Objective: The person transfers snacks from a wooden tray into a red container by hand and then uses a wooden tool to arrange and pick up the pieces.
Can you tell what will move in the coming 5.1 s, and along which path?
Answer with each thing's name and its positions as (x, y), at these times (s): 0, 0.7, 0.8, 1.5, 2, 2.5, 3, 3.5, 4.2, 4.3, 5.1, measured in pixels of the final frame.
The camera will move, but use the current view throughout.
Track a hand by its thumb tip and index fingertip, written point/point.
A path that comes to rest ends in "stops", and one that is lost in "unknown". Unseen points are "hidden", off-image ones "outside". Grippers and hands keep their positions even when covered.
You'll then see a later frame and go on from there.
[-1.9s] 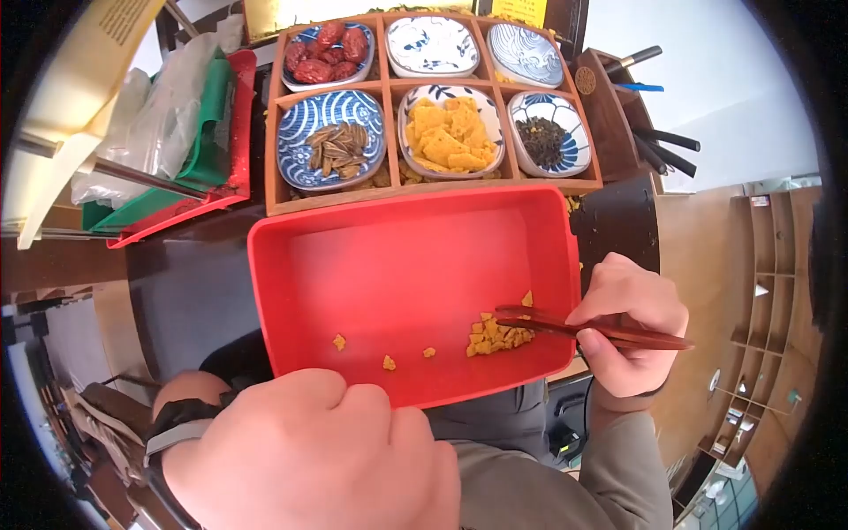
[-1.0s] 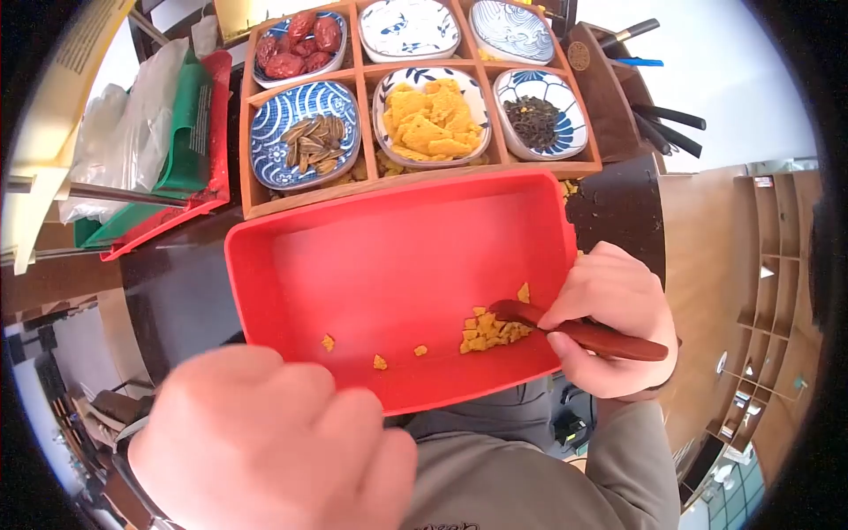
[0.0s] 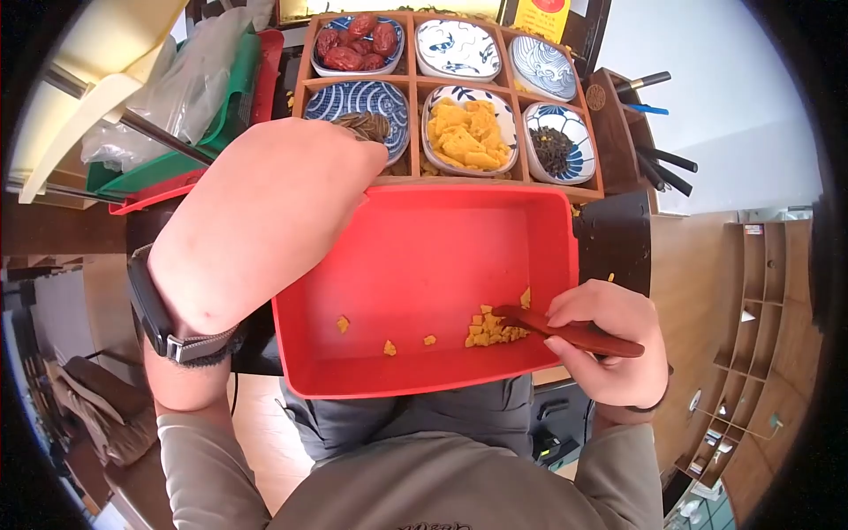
wooden tongs: (568, 331) (548, 332) (549, 333) (545, 346) (546, 347) (625, 288) (622, 146) (610, 154) (582, 285) (576, 286) (546, 319)
small yellow snack piece: hidden hidden hidden hidden (482, 328) (522, 273) (521, 141) hidden hidden hidden hidden
left hand: (350, 190)/(338, 179) (346, 185)/(340, 182) (345, 185)/(339, 183) (343, 187)/(342, 182) (344, 185)/(341, 181) (339, 188)/(340, 182) (335, 188)/(340, 184) (332, 189)/(338, 183) (345, 193)/(336, 182) stops
right hand: (549, 343)/(557, 324) (534, 341)/(541, 327) (531, 341)/(539, 325) (526, 355)/(534, 335) (521, 363)/(539, 339) (591, 298)/(612, 280) (593, 139)/(600, 142) (583, 140)/(589, 145) (550, 296)/(565, 277) (543, 297)/(559, 282) (529, 323)/(534, 312)

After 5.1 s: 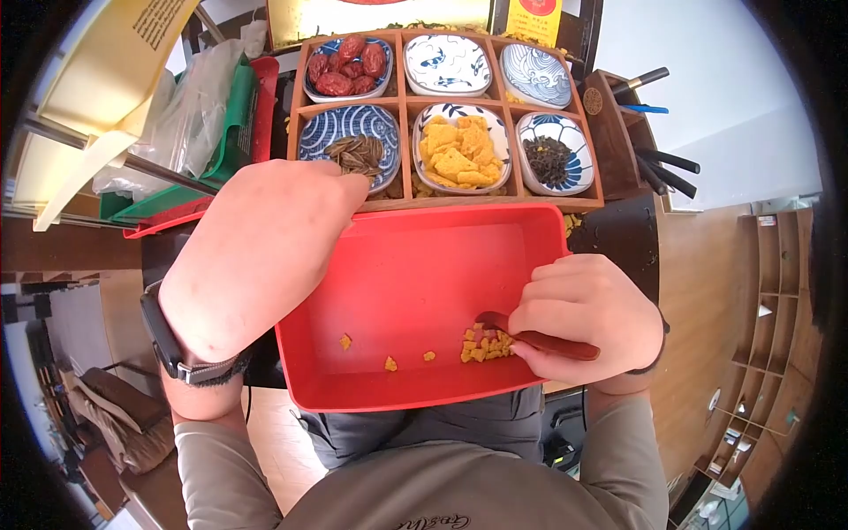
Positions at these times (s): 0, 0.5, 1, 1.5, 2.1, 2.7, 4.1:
wooden tongs: (538, 337) (533, 338) (557, 312) (593, 232) (588, 175) (582, 179) (570, 315)
small yellow snack piece: (477, 326) (474, 325) (478, 321) (490, 241) (489, 165) hidden hidden
left hand: (336, 216)/(324, 210) (335, 216)/(324, 211) (334, 214)/(327, 208) (333, 213)/(329, 209) (334, 216)/(328, 212) (337, 220)/(332, 213) (355, 220)/(334, 210)
right hand: (521, 340)/(525, 330) (512, 351)/(531, 332) (527, 331)/(547, 313) (570, 229)/(582, 227) (571, 168)/(575, 168) (566, 183)/(569, 167) (545, 321)/(562, 314)

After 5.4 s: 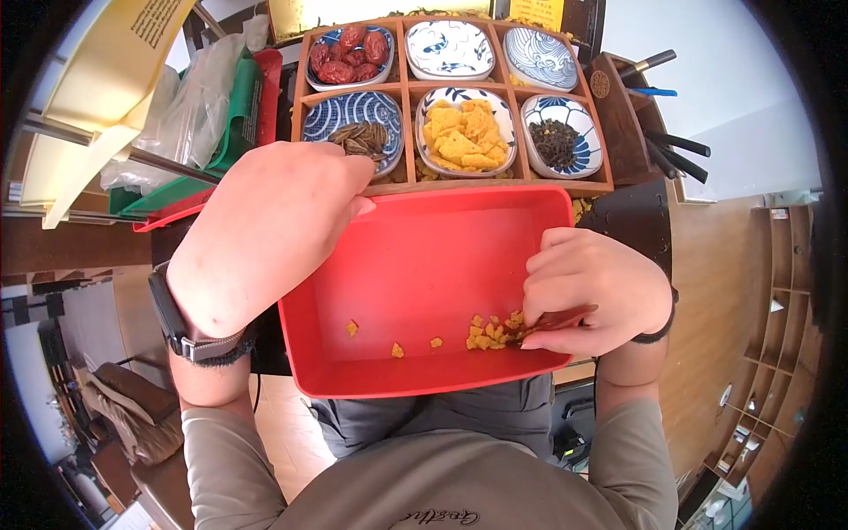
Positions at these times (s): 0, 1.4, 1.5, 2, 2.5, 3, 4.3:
wooden tongs: (553, 323) (605, 167) (601, 164) (595, 158) (599, 178) (580, 281) (550, 314)
small yellow snack piece: (506, 339) (510, 162) (508, 157) hidden hidden hidden hidden
left hand: (354, 204)/(334, 195) (357, 192)/(347, 182) (354, 195)/(345, 186) (346, 199)/(335, 195) stops
right hand: (530, 347)/(554, 322) (595, 154)/(605, 160) (589, 153)/(597, 155) (579, 156)/(586, 148) (590, 183)/(598, 166) (549, 303)/(562, 286) (530, 342)/(552, 320)

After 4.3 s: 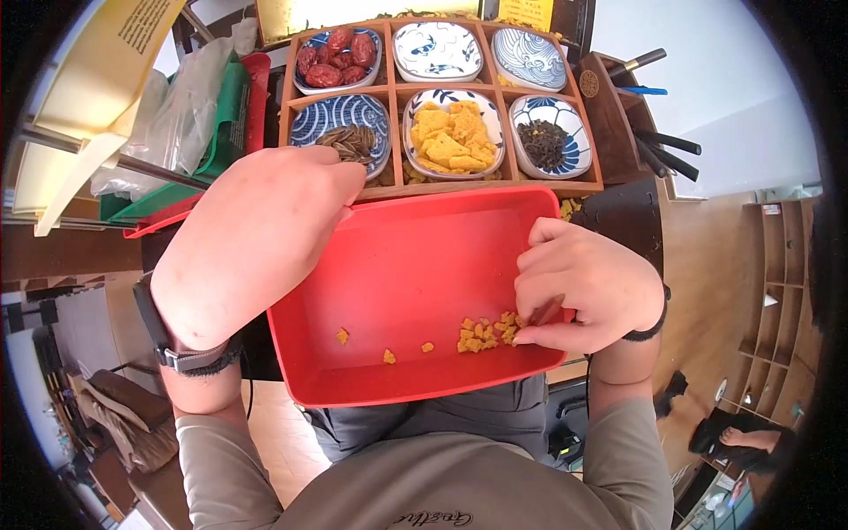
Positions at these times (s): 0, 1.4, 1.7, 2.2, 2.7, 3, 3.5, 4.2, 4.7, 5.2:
wooden tongs: (541, 315) (593, 166) (584, 164) (594, 165) (580, 261) (555, 288) (537, 317) (526, 328) (570, 280) (588, 165)
small yellow snack piece: (511, 334) (489, 174) (485, 162) hidden hidden hidden hidden hidden hidden hidden
small yellow snack piece: hidden hidden hidden hidden hidden hidden hidden (484, 346) (472, 327) (480, 176)
right hand: (521, 344)/(543, 321) (597, 152)/(589, 157) (575, 152)/(573, 151) (601, 148)/(589, 149) (569, 279)/(560, 253) (526, 321)/(530, 300) (521, 340)/(523, 321) (509, 348)/(512, 335) (539, 311)/(548, 289) (580, 155)/(582, 148)

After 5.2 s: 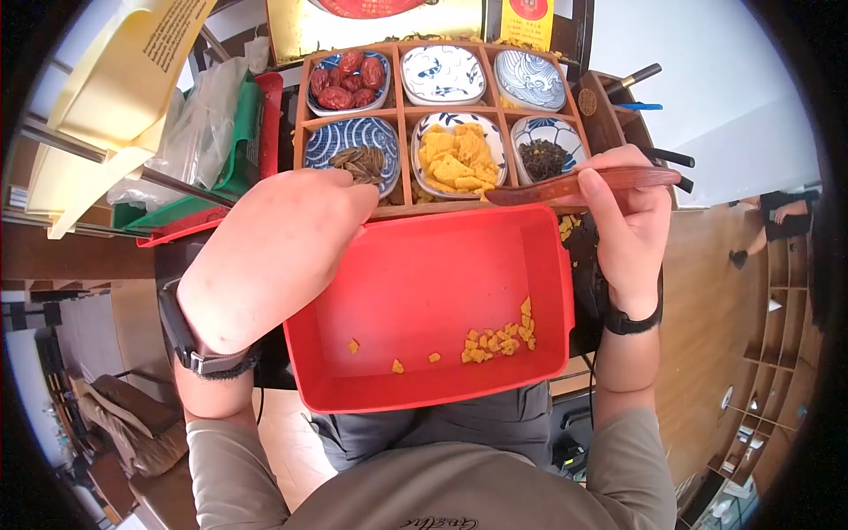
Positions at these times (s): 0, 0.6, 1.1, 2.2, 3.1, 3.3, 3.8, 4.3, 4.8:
wooden tongs: (583, 184) (572, 177) (592, 184) (573, 342) (591, 386) (586, 389) (591, 382) (600, 386) (574, 348)
small yellow snack piece: (484, 196) (474, 175) hidden hidden hidden hidden hidden hidden hidden
left hand: (344, 224)/(340, 220) (346, 225)/(340, 218) (349, 224)/(340, 219) (338, 230)/(328, 220) (326, 224)/(307, 220) stops
right hand: (576, 175)/(577, 168) (559, 178)/(561, 161) (588, 179)/(590, 164) (558, 348)/(559, 334) (563, 385)/(577, 367) (562, 399)/(578, 383) (566, 399)/(585, 377) (578, 391)/(595, 369) (558, 357)/(562, 337)

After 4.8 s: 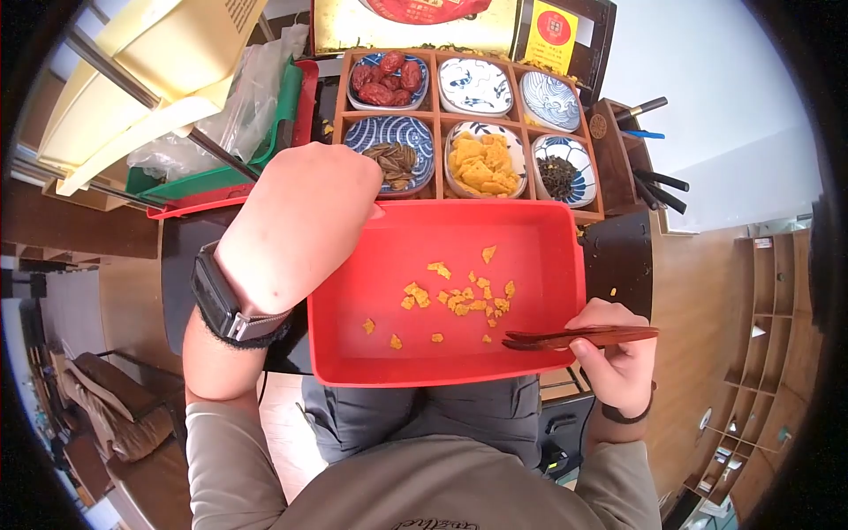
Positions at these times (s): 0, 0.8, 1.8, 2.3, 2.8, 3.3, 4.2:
wooden tongs: (580, 338) (617, 277) (553, 248) (553, 250) (557, 245) (565, 246) (553, 241)
left hand: (365, 206)/(343, 199) (382, 217)/(363, 204) (381, 219)/(364, 213) unknown
right hand: (566, 346)/(570, 327) (601, 279)/(603, 268) (543, 258)/(542, 244) (539, 262)/(543, 247) (540, 258)/(549, 245) (552, 255)/(553, 240) (544, 251)/(542, 236)

